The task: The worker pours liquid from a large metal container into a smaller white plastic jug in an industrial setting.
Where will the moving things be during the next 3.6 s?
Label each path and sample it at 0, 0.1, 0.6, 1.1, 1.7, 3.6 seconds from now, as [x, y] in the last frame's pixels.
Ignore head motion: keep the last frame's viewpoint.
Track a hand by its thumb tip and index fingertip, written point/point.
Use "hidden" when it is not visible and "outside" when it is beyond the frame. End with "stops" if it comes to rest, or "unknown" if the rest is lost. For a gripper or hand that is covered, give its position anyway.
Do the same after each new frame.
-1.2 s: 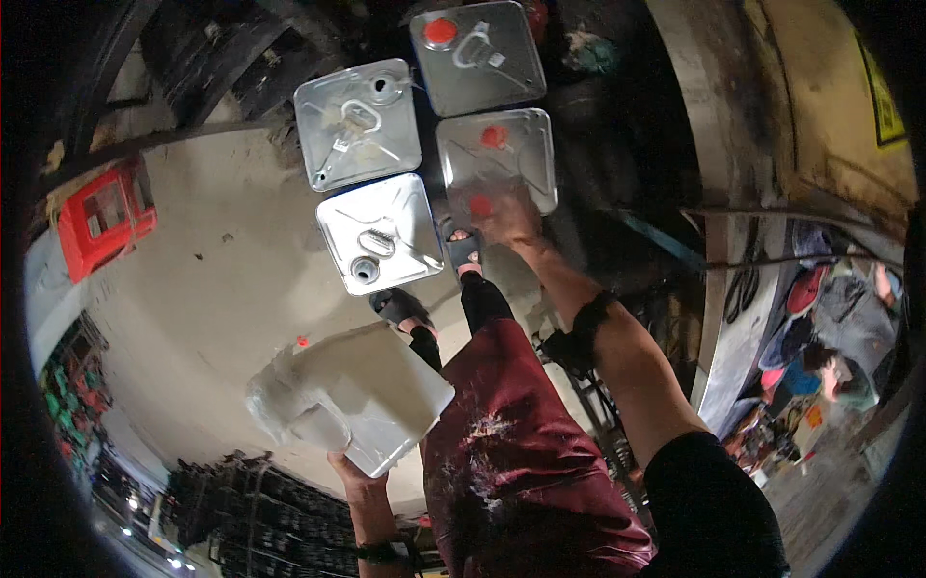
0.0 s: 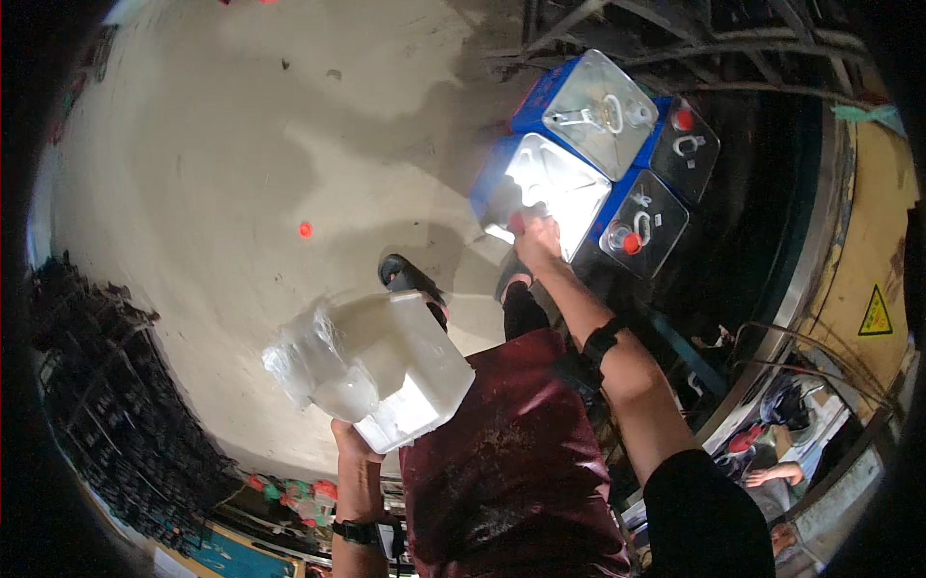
white plastic jug: [373, 370] [371, 371] [387, 365] [320, 393] [249, 512] [369, 577]
red plastic cap: [517, 223] [516, 219] [540, 207] [372, 379] hidden hidden
left hand: [345, 401]/[362, 373] [330, 399]/[350, 373] [321, 427]/[332, 397] [285, 476]/[284, 438] [262, 529]/[255, 500] [355, 538]/[355, 537]
right hand: [520, 228]/[522, 219] [518, 225]/[519, 219] [541, 210]/[554, 195] [345, 411]/[336, 337] [244, 549]/[219, 514] [271, 527]/[270, 517]

